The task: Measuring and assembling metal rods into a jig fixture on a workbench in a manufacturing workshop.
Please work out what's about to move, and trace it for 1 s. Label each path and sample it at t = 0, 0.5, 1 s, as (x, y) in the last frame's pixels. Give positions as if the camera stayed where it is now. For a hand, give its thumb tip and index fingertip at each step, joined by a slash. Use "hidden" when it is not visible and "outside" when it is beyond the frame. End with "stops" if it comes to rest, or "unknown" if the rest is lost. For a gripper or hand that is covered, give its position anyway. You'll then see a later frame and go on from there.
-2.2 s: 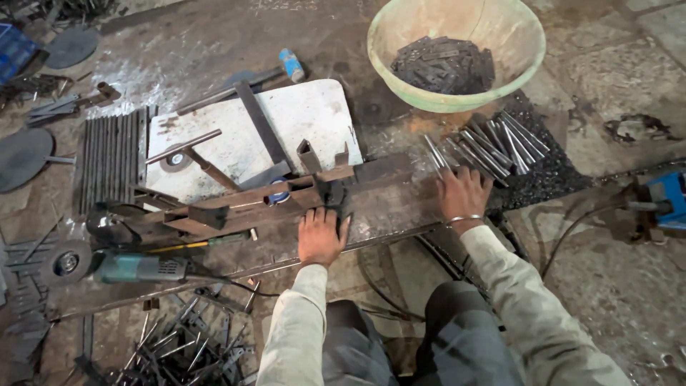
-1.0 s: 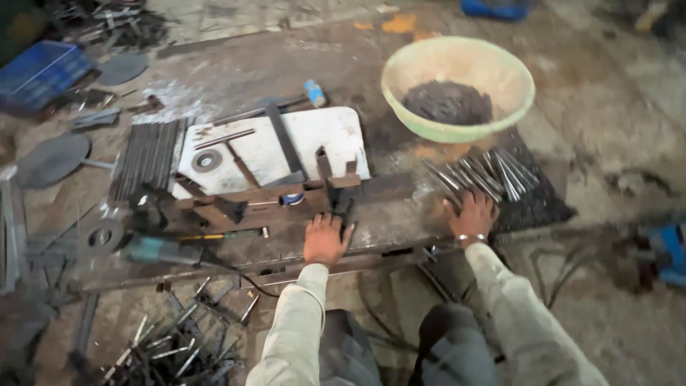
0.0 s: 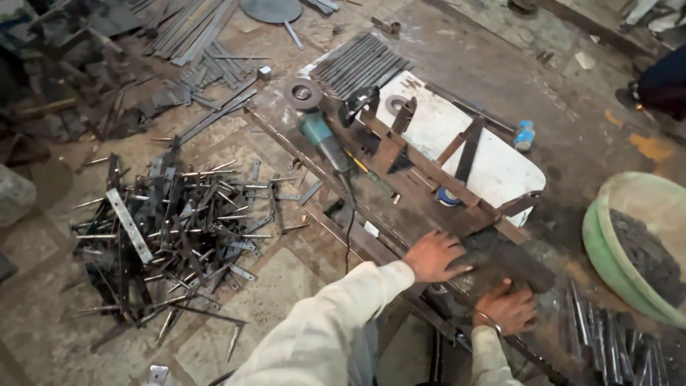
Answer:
left hand: (465, 270)/(458, 253) (258, 307)/(248, 301) (282, 290)/(273, 296)

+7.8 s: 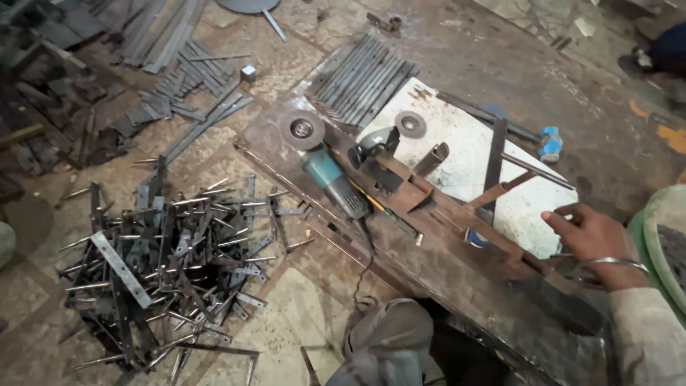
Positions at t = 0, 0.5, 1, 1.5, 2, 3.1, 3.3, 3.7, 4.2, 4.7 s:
blue tape measure with white blade: (476, 238) (476, 238) (476, 238) (476, 238) (476, 238) (476, 238) (476, 238) (476, 238) (462, 244) (470, 269)
right hand: (545, 215)/(559, 216) (537, 209)/(551, 207) (546, 210)/(559, 207) (530, 218)/(541, 218) (533, 213)/(545, 213) outside outside outside/(499, 380) outside outside

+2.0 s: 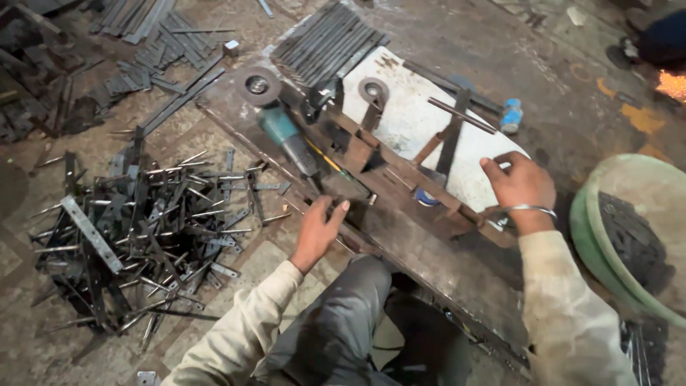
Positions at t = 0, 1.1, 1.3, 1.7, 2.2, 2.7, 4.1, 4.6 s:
blue tape measure with white blade: (426, 197) (426, 197) (426, 197) (426, 197) (423, 200) (424, 220) outside (487, 383)
short steel rod: hidden (555, 328) (555, 328) (555, 328) (555, 328) (555, 328) (549, 307) (513, 281)
left hand: (345, 205)/(335, 202) (406, 252)/(398, 243) (408, 237)/(397, 236) (420, 217)/(415, 198) (417, 206)/(405, 197) (412, 220)/(408, 211) (545, 351)/(550, 338) (538, 333)/(552, 318)
right hand: (484, 163)/(498, 165) (504, 368)/(510, 362) (486, 346)/(491, 337) (438, 332)/(445, 320) (445, 348)/(453, 338) (451, 356)/(459, 347) outside unknown

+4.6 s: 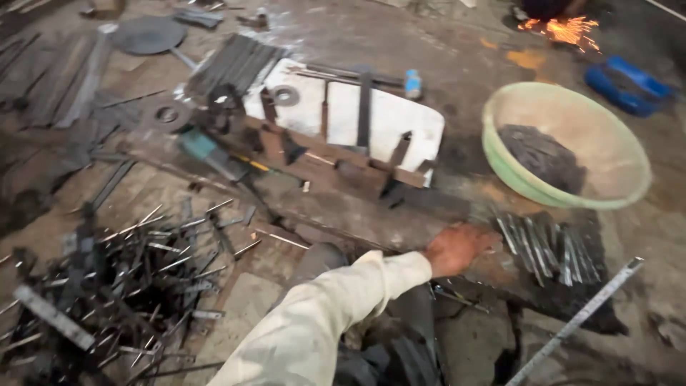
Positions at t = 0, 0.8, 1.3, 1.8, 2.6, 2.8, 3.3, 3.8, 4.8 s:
blue tape measure with white blade: (475, 330) (400, 267) (372, 286) (473, 278) (431, 293) (420, 287) (409, 287) (366, 319) (377, 318)
short steel rod: (457, 225) (376, 198) (380, 211) (379, 209) (379, 213) (380, 213) (391, 208) (402, 206) (409, 211)
left hand: (486, 259)/(493, 242) (376, 212)/(366, 215) (379, 219)/(369, 219) (378, 220)/(367, 223) (380, 223)/(371, 224) (380, 223)/(368, 228) (385, 220)/(371, 222) (393, 217)/(385, 216) (394, 225)/(384, 220)

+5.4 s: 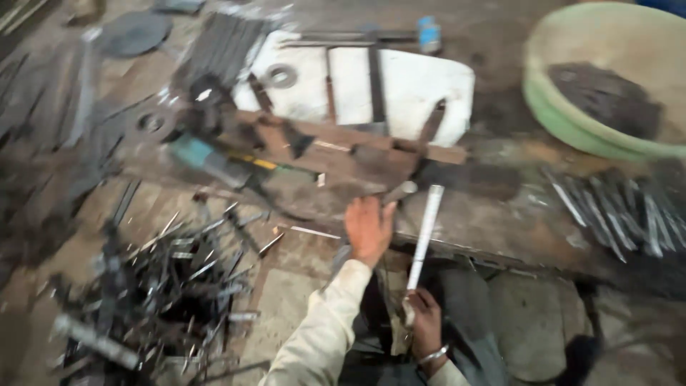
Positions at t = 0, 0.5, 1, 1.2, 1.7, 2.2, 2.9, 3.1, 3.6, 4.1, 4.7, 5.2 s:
blue tape measure with white blade: (420, 255) (405, 255) (413, 253) (405, 256) (398, 272) (406, 265) (407, 264) stops
short steel rod: (398, 194) (350, 182) (386, 183) (383, 182) (387, 184) stops
left hand: (392, 204)/(375, 207) (374, 193)/(367, 182) (398, 195)/(386, 200) (395, 195)/(382, 193) (395, 195)/(379, 203) stops

